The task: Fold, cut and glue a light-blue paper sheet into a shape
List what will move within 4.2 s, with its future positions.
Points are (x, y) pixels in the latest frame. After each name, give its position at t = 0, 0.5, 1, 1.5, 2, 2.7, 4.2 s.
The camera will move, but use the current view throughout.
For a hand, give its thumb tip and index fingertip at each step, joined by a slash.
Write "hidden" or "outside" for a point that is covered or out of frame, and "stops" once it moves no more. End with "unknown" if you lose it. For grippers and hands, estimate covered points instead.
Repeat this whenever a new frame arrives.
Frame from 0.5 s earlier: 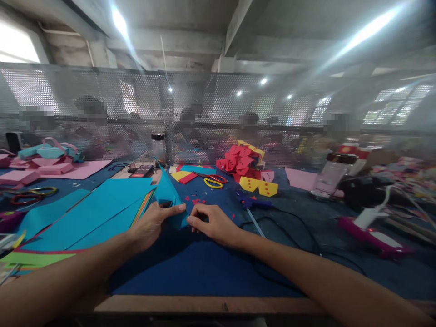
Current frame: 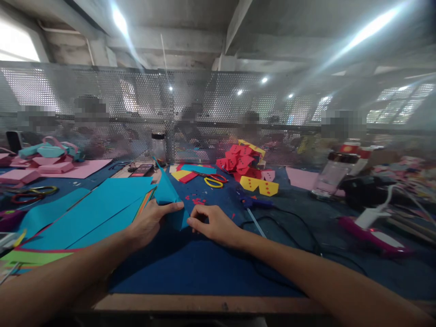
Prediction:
folded light-blue paper shape: (169, 196) (170, 196) (170, 197) (171, 197) (177, 206) (184, 221) (182, 235)
left hand: (186, 206)/(184, 203) (186, 205)/(185, 206) (187, 206)/(187, 200) (186, 203)/(182, 206) (192, 219)/(190, 213) (196, 236)/(197, 226) (200, 209)/(193, 212)
right hand: (188, 221)/(191, 227) (187, 220)/(193, 225) (187, 219)/(192, 225) (187, 219)/(194, 224) (189, 209)/(194, 212) (191, 207)/(197, 211) (196, 204)/(199, 206)

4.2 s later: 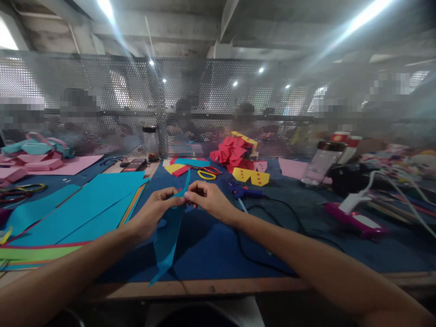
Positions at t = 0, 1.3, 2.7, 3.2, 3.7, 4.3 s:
folded light-blue paper shape: (170, 225) (168, 227) (172, 234) (174, 234) (172, 232) (171, 231)

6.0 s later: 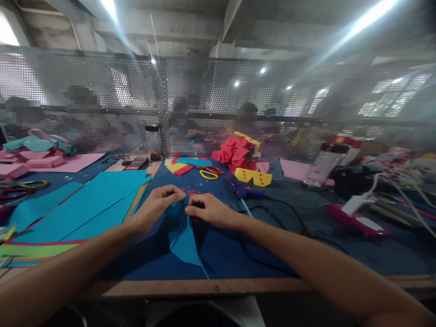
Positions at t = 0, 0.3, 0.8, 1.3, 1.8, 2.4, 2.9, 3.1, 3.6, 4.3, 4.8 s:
folded light-blue paper shape: (182, 229) (182, 228) (182, 227) (184, 227) (186, 230) (184, 226) (184, 223) (184, 223) (174, 220) (180, 183) (184, 189)
left hand: (187, 193)/(183, 200) (184, 192)/(179, 198) (185, 190)/(179, 197) (187, 195)/(181, 199) (189, 201)/(184, 197) (185, 189)/(176, 200) (184, 186)/(174, 198) (182, 185)/(173, 197) (183, 187)/(181, 196) (173, 177)/(175, 180) (175, 177)/(178, 176)
right hand: (181, 212)/(191, 216) (181, 214)/(190, 217) (181, 212)/(193, 219) (181, 213)/(195, 218) (182, 211)/(195, 217) (182, 208)/(196, 216) (181, 209)/(195, 216) (183, 203)/(193, 213) (186, 205)/(184, 204) (197, 183)/(196, 183) (198, 182)/(196, 183)

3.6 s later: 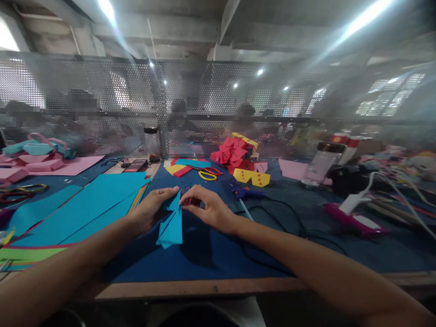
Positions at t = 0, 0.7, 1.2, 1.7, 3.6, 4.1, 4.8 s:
folded light-blue paper shape: (172, 222) (178, 185) (182, 190) (187, 190) (169, 180) (167, 183) (170, 185)
dark blue hot glue gun: (247, 193) (247, 193) (247, 193) (247, 193) (227, 174) (205, 188) (205, 190)
left hand: (181, 188)/(179, 197) (171, 178)/(173, 181) (173, 179)/(176, 177) (174, 180)/(173, 184) (156, 174)/(155, 179) (159, 176)/(158, 182) (161, 177)/(160, 183)
right hand: (184, 207)/(182, 205) (195, 184)/(194, 184) (196, 183)/(194, 184) (205, 172)/(200, 177) (228, 183)/(228, 182) (202, 197)/(207, 199) (202, 198)/(209, 200)

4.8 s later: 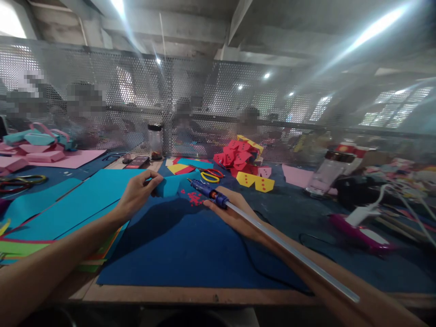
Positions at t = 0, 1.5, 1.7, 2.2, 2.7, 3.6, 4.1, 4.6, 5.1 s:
folded light-blue paper shape: (172, 185) (173, 185) (173, 185) (168, 182) (160, 167) (159, 171) (160, 173) (161, 174) (168, 178)
dark blue hot glue gun: (211, 193) (212, 195) (212, 192) (216, 187) (212, 179) (204, 178) (203, 179) (205, 175) (215, 173)
small red paper dot: hidden hidden hidden hidden hidden hidden hidden (188, 180) (192, 170)
left hand: (164, 177)/(162, 182) (165, 178)/(163, 183) (165, 177)/(162, 182) (162, 174)/(159, 180) (148, 165)/(146, 169) (148, 167)/(145, 174) (150, 168)/(147, 175) (150, 169)/(147, 175) (156, 174)/(154, 179)
right hand: (206, 201)/(213, 204) (206, 202)/(218, 207) (207, 201)/(214, 205) (207, 198)/(211, 202) (206, 192)/(211, 198) (201, 188)/(198, 186) (200, 189)/(197, 187) (202, 185)/(200, 185) (209, 185)/(212, 187)

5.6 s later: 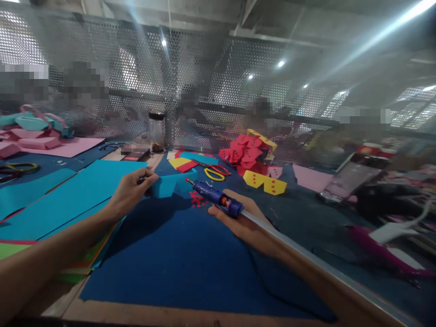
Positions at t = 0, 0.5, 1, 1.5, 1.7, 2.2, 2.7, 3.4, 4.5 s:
dark blue hot glue gun: (218, 197) (214, 202) (213, 202) (213, 202) (213, 201) (214, 202) stops

